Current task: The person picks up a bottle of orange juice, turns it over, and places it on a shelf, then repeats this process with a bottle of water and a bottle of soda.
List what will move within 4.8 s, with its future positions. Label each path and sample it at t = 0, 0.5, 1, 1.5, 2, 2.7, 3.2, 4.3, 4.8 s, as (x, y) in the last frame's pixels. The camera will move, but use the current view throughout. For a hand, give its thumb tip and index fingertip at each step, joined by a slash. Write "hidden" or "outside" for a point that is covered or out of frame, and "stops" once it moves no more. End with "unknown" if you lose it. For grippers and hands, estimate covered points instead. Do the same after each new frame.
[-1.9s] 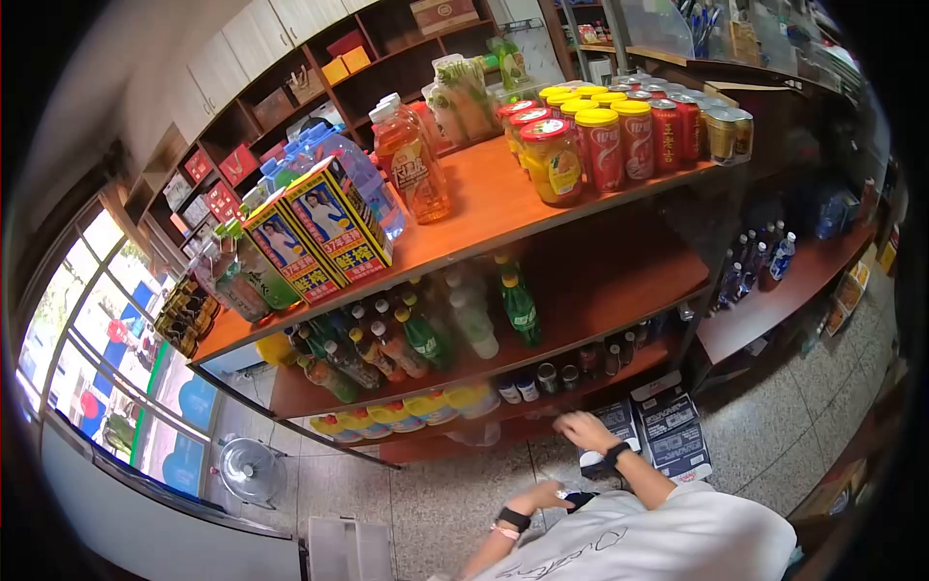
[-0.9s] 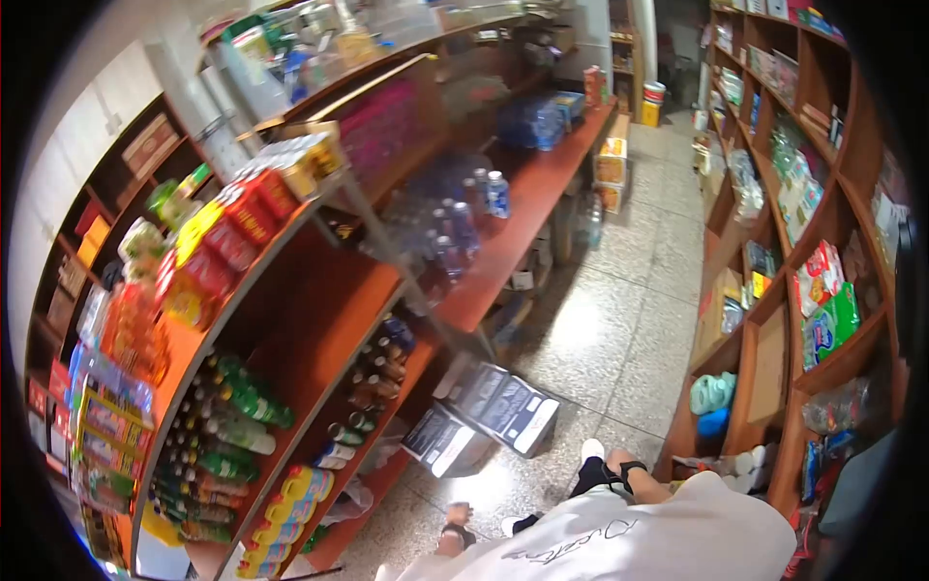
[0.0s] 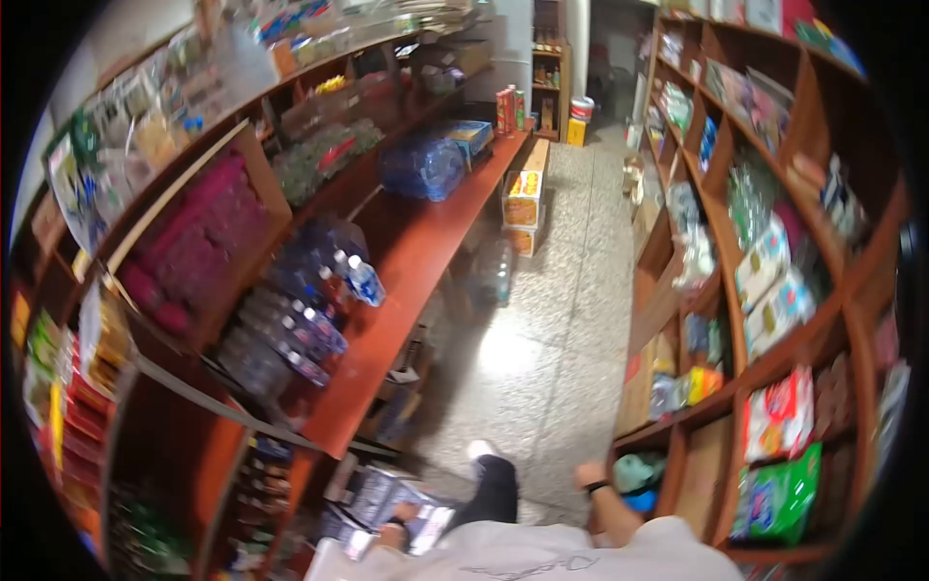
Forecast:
orange drink bottle with white cap: (335, 288) (335, 288) (335, 288) (335, 288) (335, 286) (382, 334) (433, 423) outside outside
left hand: (420, 507)/(417, 505) (431, 419)/(432, 420) (409, 437)/(410, 440) (345, 286)/(340, 281) (340, 268)/(335, 262) (376, 316)/(363, 317) (452, 399)/(431, 439) outside outside
right hand: (576, 477)/(579, 477) (535, 378)/(539, 379) (469, 348)/(469, 348) (391, 294)/(391, 295) (370, 281)/(364, 279) (392, 323)/(368, 328) (452, 391)/(407, 410) outside outside

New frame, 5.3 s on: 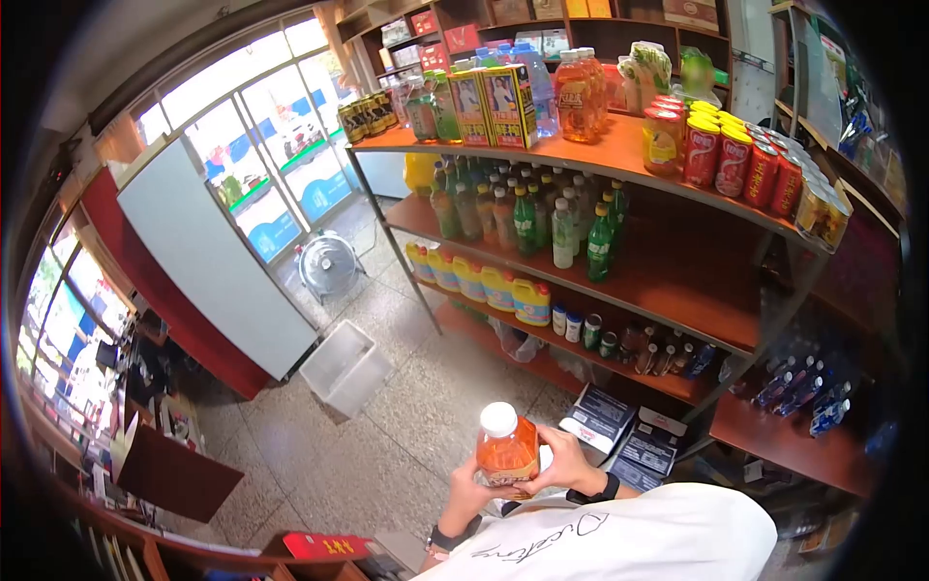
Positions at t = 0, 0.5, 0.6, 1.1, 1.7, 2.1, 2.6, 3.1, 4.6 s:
orange drink bottle with white cap: (507, 450) (488, 377) (496, 350) (513, 175) (553, 104) (555, 102) (561, 109) stops
left hand: (519, 487)/(497, 451) (489, 421)/(452, 376) (496, 400)/(463, 353) (528, 231)/(494, 187) (561, 141)/(539, 108) (561, 140)/(540, 108) (562, 150)/(535, 116) (485, 395)/(494, 377) (657, 556)/(656, 553)
right hand: (513, 484)/(523, 432) (475, 407)/(504, 357) (482, 378)/(512, 331) (514, 200)/(546, 157) (566, 136)/(579, 117) (569, 137)/(582, 115) (566, 153)/(573, 135) (588, 427)/(593, 434) outside

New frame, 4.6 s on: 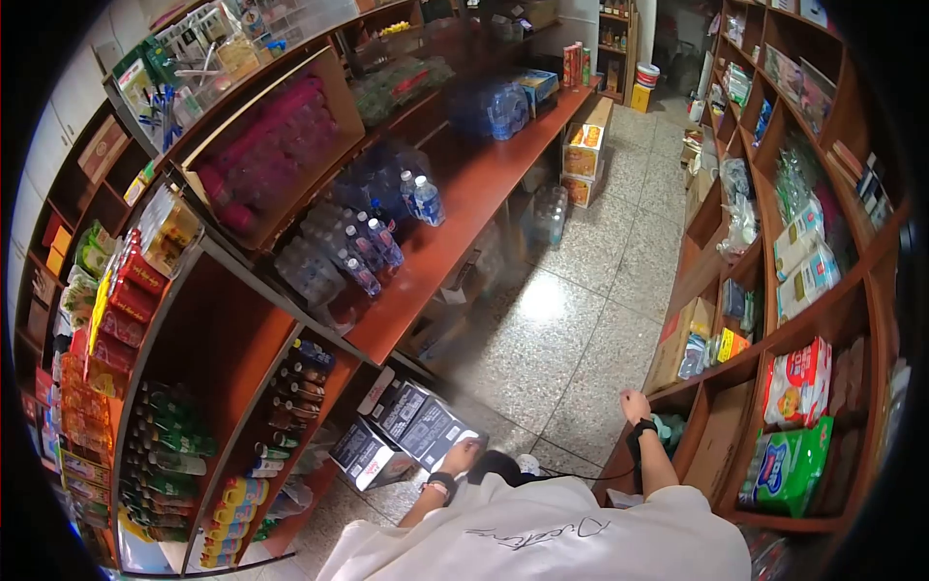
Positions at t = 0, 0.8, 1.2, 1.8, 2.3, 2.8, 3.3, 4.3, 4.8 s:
clear water bottle with blue label: (428, 202) (428, 202) (428, 202) (428, 205) (453, 226) (466, 282) (549, 359) outside outside
left hand: (476, 449)/(476, 445) (444, 335)/(445, 336) (447, 274)/(447, 275) (433, 192)/(413, 187) (452, 205)/(431, 206) (481, 246)/(446, 273) (570, 313)/(550, 381) outside outside
right hand: (622, 396)/(623, 397) (527, 303)/(530, 305) (482, 252)/(476, 249) (437, 190)/(424, 175) (457, 206)/(438, 206) (480, 248)/(439, 251) (576, 310)/(533, 343) outside outside

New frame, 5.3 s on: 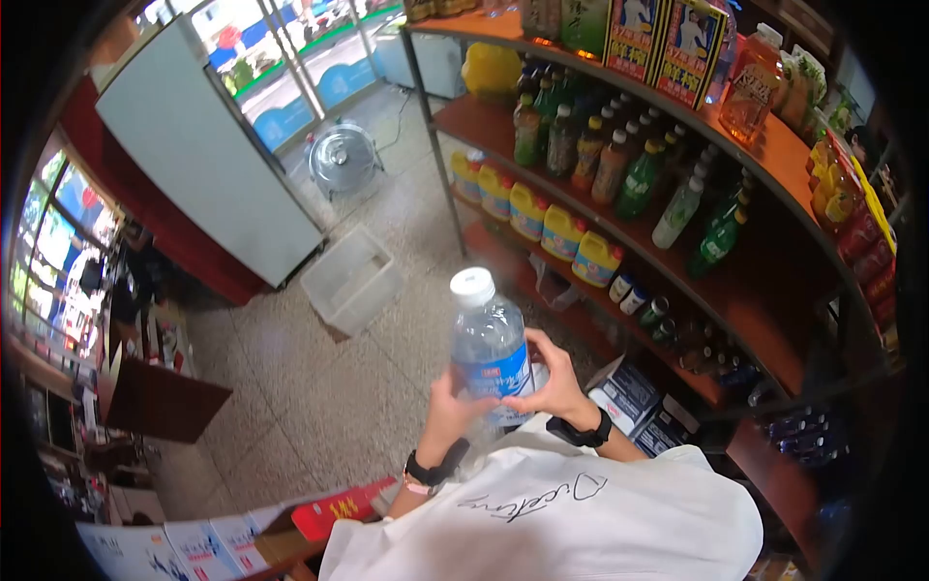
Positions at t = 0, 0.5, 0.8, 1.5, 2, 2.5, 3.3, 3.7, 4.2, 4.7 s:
clear water bottle with blue label: (489, 353) (487, 187) (475, 119) outside outside outside outside outside outside hidden
left hand: (499, 400)/(475, 355) (490, 211)/(479, 186) (476, 136)/(465, 114) outside outside outside outside outside outside (499, 284)/(503, 291)
right hand: (500, 399)/(515, 335) (495, 210)/(512, 163) (483, 138)/(503, 92) (500, 45)/(504, 28) (509, 46)/(508, 34) (507, 45)/(508, 34) (511, 48)/(509, 37) (511, 49)/(510, 37) (503, 53)/(506, 38) (512, 319)/(528, 326)

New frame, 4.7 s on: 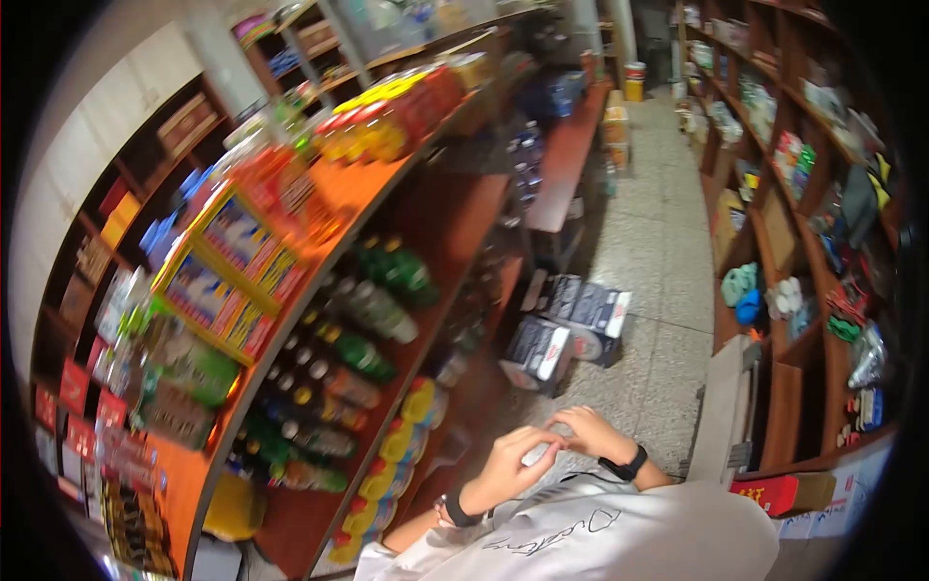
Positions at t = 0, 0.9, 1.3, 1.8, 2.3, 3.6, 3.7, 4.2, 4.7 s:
left hand: (551, 449)/(558, 442) (716, 287)/(718, 286) (728, 210)/(724, 208) (705, 175)/(705, 174) (691, 137)/(690, 137) (578, 116)/(576, 119) (572, 118)/(571, 121) (543, 121)/(533, 125) (542, 126)/(529, 130)
right hand: (551, 443)/(550, 428) (725, 304)/(728, 298) (732, 222)/(736, 218) (726, 183)/(726, 180) (702, 133)/(701, 133) (578, 106)/(579, 107) (570, 106)/(571, 107) (543, 123)/(532, 118) (538, 131)/(527, 129)

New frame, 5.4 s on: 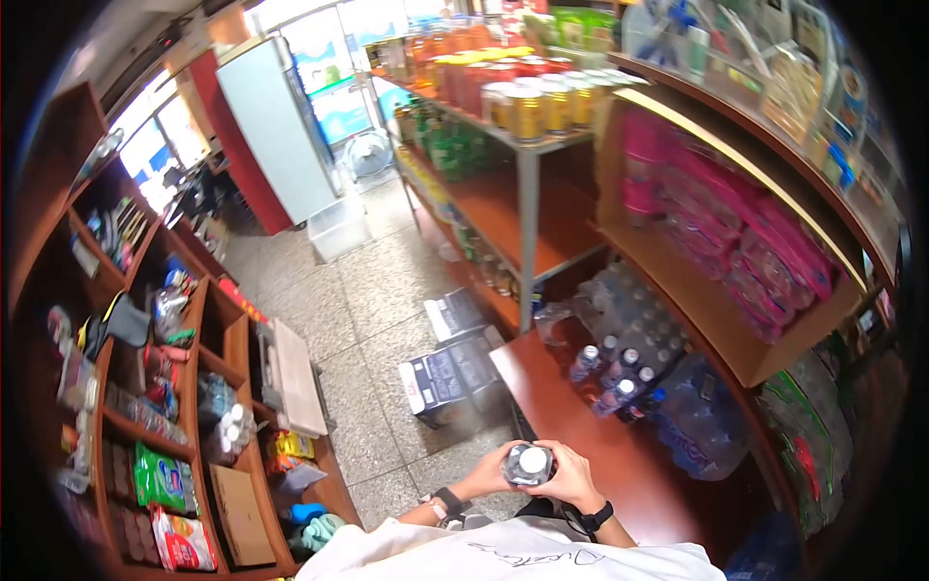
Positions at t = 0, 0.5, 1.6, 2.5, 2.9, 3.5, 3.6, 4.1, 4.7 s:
clear water bottle with blue label: (528, 465) (348, 470) (298, 330) (312, 231) (330, 207) (363, 153) (364, 150) (375, 81) (415, 51)
left hand: (528, 488)/(526, 445) (322, 485)/(315, 461) (272, 323)/(274, 313) (291, 216)/(296, 218) (307, 190)/(314, 189) (342, 138)/(349, 131) (345, 136)/(352, 129) (347, 81)/(355, 70) (391, 58)/(401, 49)
right hand: (524, 487)/(541, 446) (329, 504)/(329, 454) (269, 315)/(286, 309) (288, 210)/(305, 211) (308, 189)/(324, 183) (343, 138)/(359, 130) (344, 134)/(360, 125) (350, 84)/(361, 72) (376, 78)/(376, 73)

